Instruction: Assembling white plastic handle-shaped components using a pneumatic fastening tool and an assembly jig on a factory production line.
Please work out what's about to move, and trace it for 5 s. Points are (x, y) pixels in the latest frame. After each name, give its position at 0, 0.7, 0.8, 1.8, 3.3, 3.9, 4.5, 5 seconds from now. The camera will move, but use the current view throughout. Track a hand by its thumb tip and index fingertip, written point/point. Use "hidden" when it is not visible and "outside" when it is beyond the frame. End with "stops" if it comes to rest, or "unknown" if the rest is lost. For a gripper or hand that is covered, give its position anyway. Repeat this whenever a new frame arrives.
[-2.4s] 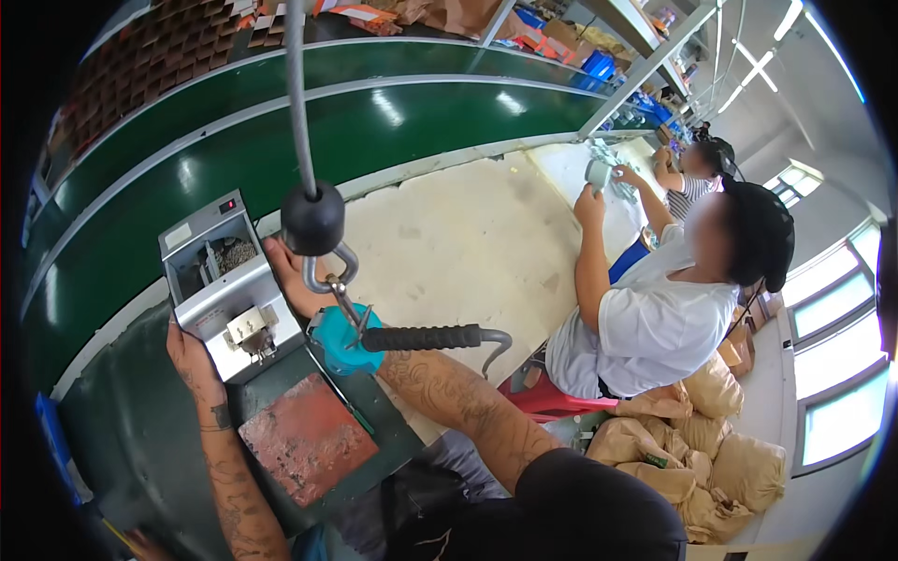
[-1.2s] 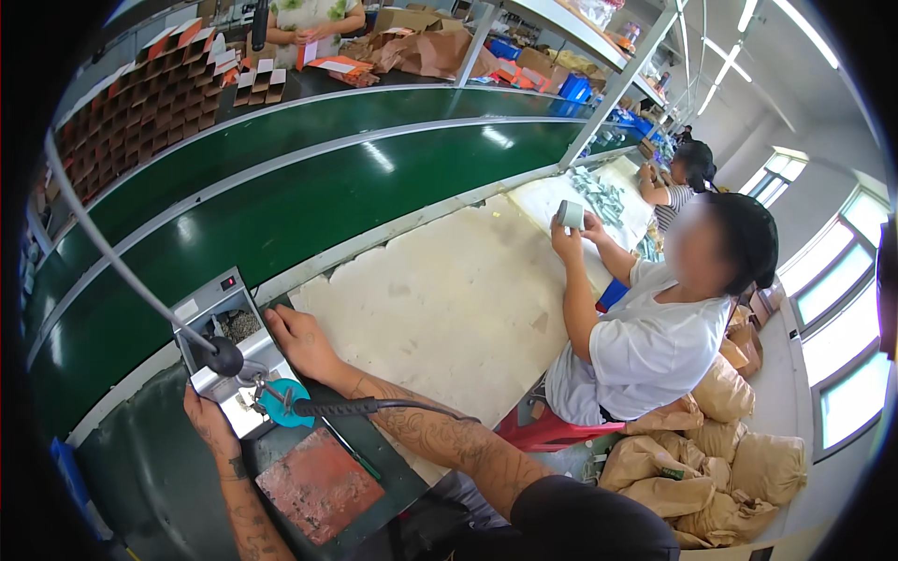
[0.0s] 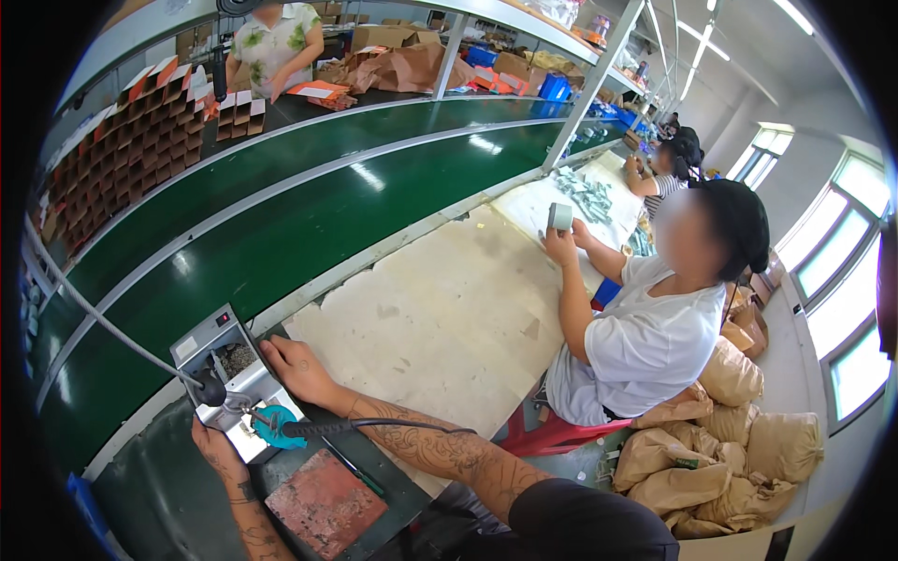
left hand: (205, 413)/(204, 403) (206, 411)/(204, 400) (206, 411)/(204, 400) (203, 410)/(201, 401) (231, 378)/(236, 367) (202, 404)/(211, 401) (205, 407)/(208, 396) (206, 411)/(205, 399)
right hand: (265, 342)/(276, 358) (265, 342)/(276, 358) (265, 342)/(276, 357) (265, 342)/(277, 358) (339, 318)/(332, 304) (270, 340)/(280, 353) stops

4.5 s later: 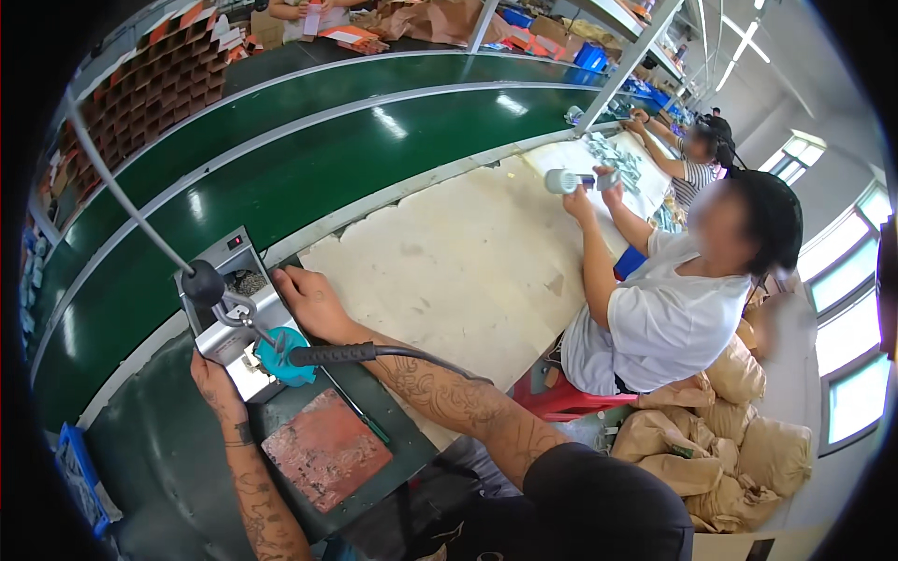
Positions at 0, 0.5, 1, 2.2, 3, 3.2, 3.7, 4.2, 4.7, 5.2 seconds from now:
right hand: (277, 273)/(288, 291) (275, 272)/(287, 292) (276, 273)/(287, 292) (275, 272)/(287, 291) (276, 273)/(287, 291) (275, 273)/(285, 292) (276, 271)/(285, 290) (275, 276)/(286, 294) (273, 274)/(286, 290) (326, 275)/(306, 282)

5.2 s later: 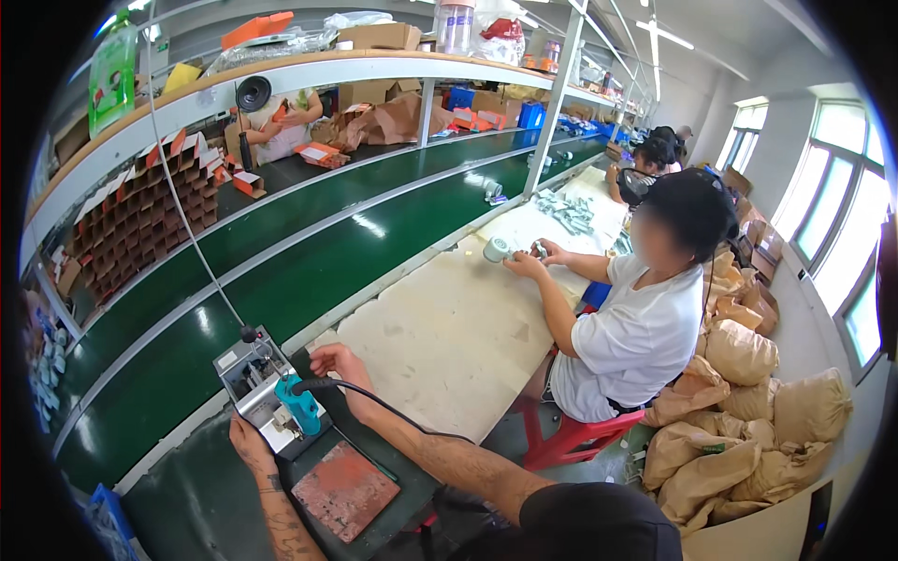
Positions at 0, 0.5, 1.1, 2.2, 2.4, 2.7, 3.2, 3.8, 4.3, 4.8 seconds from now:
teal electric screwdriver: (297, 403) (293, 399) (336, 395) (363, 397) (354, 393) (344, 366) (315, 342) (340, 351) (344, 361) (352, 356)
left hand: (235, 411)/(243, 408) (233, 407)/(244, 406) (234, 404)/(242, 402) (239, 431)/(250, 451) (241, 429)/(251, 450) (242, 434)/(252, 453) (249, 438)/(259, 459) (252, 443)/(262, 462) (257, 442)/(267, 459) (268, 433)/(272, 446)
right hand: (331, 353)/(317, 361) (286, 429)/(284, 387) (327, 417)/(334, 390) (352, 419)/(356, 402) (344, 418)/(341, 385) (331, 383)/(334, 357) (303, 356)/(311, 337) (326, 373)/(325, 348) (328, 385)/(326, 358) (341, 367)/(338, 357)

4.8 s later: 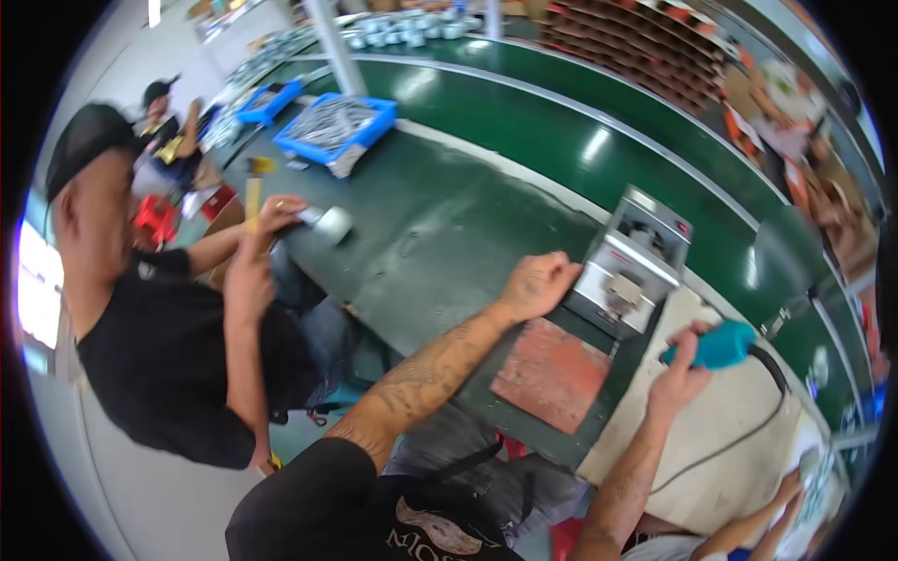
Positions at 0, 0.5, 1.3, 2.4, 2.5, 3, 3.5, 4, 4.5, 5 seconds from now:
teal electric screwdriver: (713, 346) (716, 347) (713, 351) (711, 353) (711, 352) (712, 351) (721, 361) (694, 337) (710, 452) (694, 502)
pale mint plastic handheld fan: (802, 474) (802, 474) (802, 474) (802, 474) (802, 474) (802, 474) (802, 474) (802, 474) (802, 474) (730, 394)
left hand: (578, 268)/(565, 276) (581, 265)/(566, 275) (580, 269)/(566, 277) (580, 268)/(565, 278) (580, 268)/(565, 278) (580, 267)/(566, 276) (588, 273)/(580, 278) (564, 252)/(550, 268) (741, 367)/(726, 360) (720, 408)/(716, 384)
right hand: (690, 334)/(695, 324) (702, 334)/(685, 334) (694, 337)/(696, 324) (694, 340)/(696, 322) (694, 339)/(696, 322) (695, 340)/(696, 321) (697, 349)/(701, 330) (660, 335)/(682, 316) (678, 436)/(696, 422) (663, 487)/(694, 471)

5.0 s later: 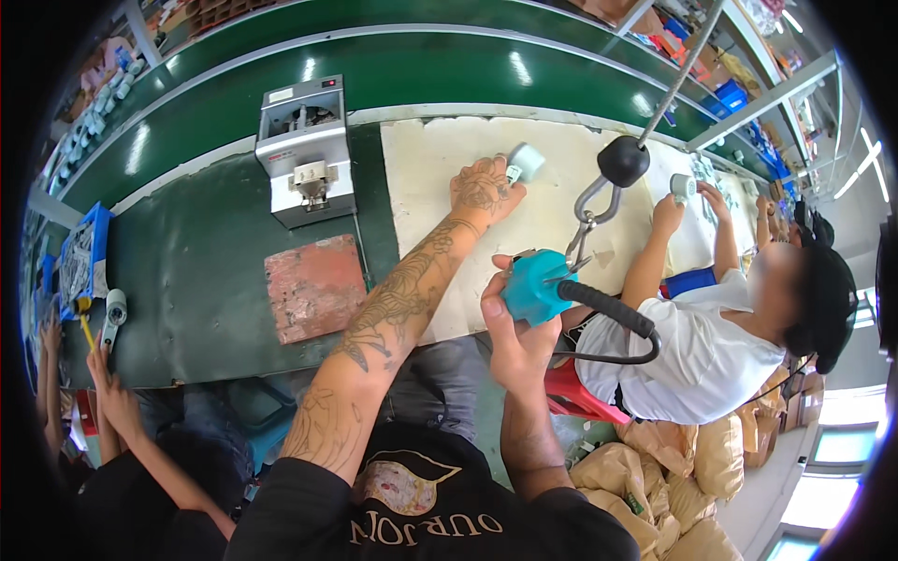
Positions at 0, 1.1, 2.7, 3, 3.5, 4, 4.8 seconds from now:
teal electric screwdriver: (535, 288) (356, 126) (363, 171) (360, 175) (353, 163) (315, 124) (374, 197)
pale mint plastic handheld fan: (514, 170) (346, 266) (327, 265) stops
left hand: (516, 187)/(497, 172) (343, 281)/(339, 252) (342, 278)/(337, 242) (343, 279)/(338, 245) (340, 277)/(335, 245) (333, 270)/(335, 248) (330, 274)/(334, 253)
right hand: (481, 300)/(504, 261) (322, 121)/(317, 126) (321, 179)/(334, 180) (321, 187)/(333, 190) (316, 169)/(326, 179) (277, 135)/(289, 145) (330, 209)/(342, 205)

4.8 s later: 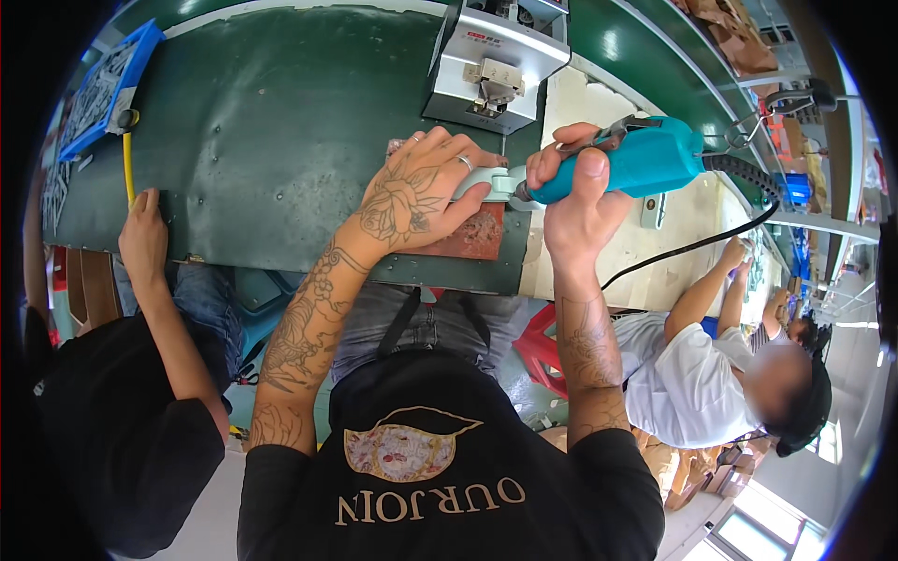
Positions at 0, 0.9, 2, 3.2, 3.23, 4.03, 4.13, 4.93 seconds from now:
teal electric screwdriver: (627, 163) (675, 285) (643, 312) (588, 38) (584, 40) (611, 128) (605, 123) (589, 47)
pale mint plastic handheld fan: (495, 185) (452, 200) (112, 193) stops
pale mint plastic handheld fan: (654, 209) (654, 209) (649, 176) (501, 186) stops
left hand: (479, 189)/(483, 167) (401, 217)/(406, 191) (641, 183)/(635, 167) (498, 206)/(497, 167) (497, 205)/(496, 166) (495, 201)/(494, 163) (495, 199)/(493, 162) (488, 191)/(493, 165)
right hand: (592, 148)/(560, 137) (649, 294)/(597, 229) (612, 320)/(608, 282) (552, 23)/(526, 34) (549, 24)/(522, 35) (581, 117)/(546, 116) (575, 113)/(543, 119) (550, 30)/(528, 38)

